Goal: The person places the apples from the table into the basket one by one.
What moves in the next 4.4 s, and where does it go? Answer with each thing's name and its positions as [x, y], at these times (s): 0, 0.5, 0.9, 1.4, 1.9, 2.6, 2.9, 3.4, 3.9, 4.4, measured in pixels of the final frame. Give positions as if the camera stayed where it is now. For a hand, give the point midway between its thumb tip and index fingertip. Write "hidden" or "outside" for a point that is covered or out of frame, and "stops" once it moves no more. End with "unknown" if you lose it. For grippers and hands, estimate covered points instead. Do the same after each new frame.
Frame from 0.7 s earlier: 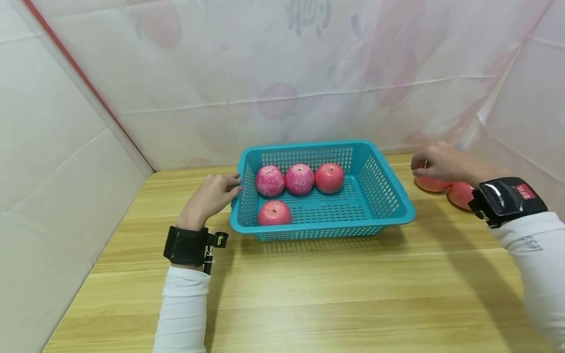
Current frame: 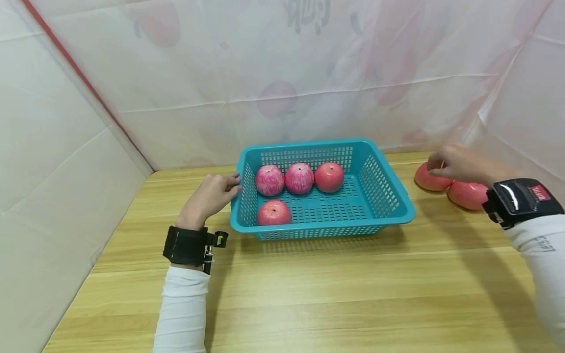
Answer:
right hand: [435, 173] [445, 173] [451, 172] [457, 173] [462, 176] [465, 185] [464, 187] [464, 196] [465, 195] [472, 185]

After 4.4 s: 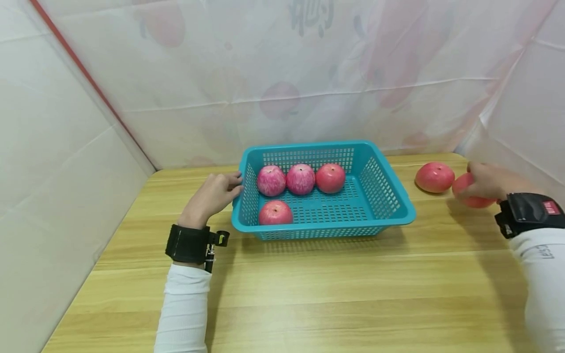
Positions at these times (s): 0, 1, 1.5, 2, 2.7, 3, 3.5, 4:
red apple: [474, 190] [460, 180] [451, 177] [444, 174] [438, 172] [432, 171] [424, 173] [414, 175]
right hand: [472, 188] [456, 173] [448, 171] [441, 168] [436, 167] [429, 166] [421, 169] [410, 170]

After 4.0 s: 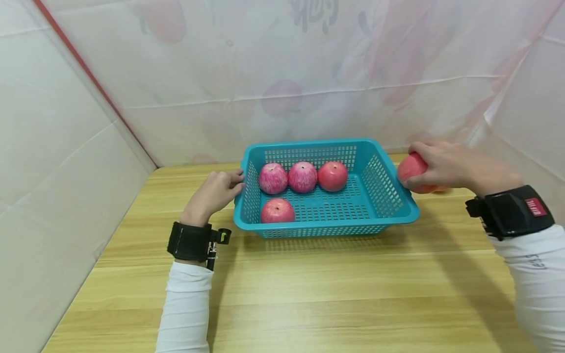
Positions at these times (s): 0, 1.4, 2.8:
red apple: [418, 174] [396, 174] [370, 174]
right hand: [414, 168] [391, 169] [367, 171]

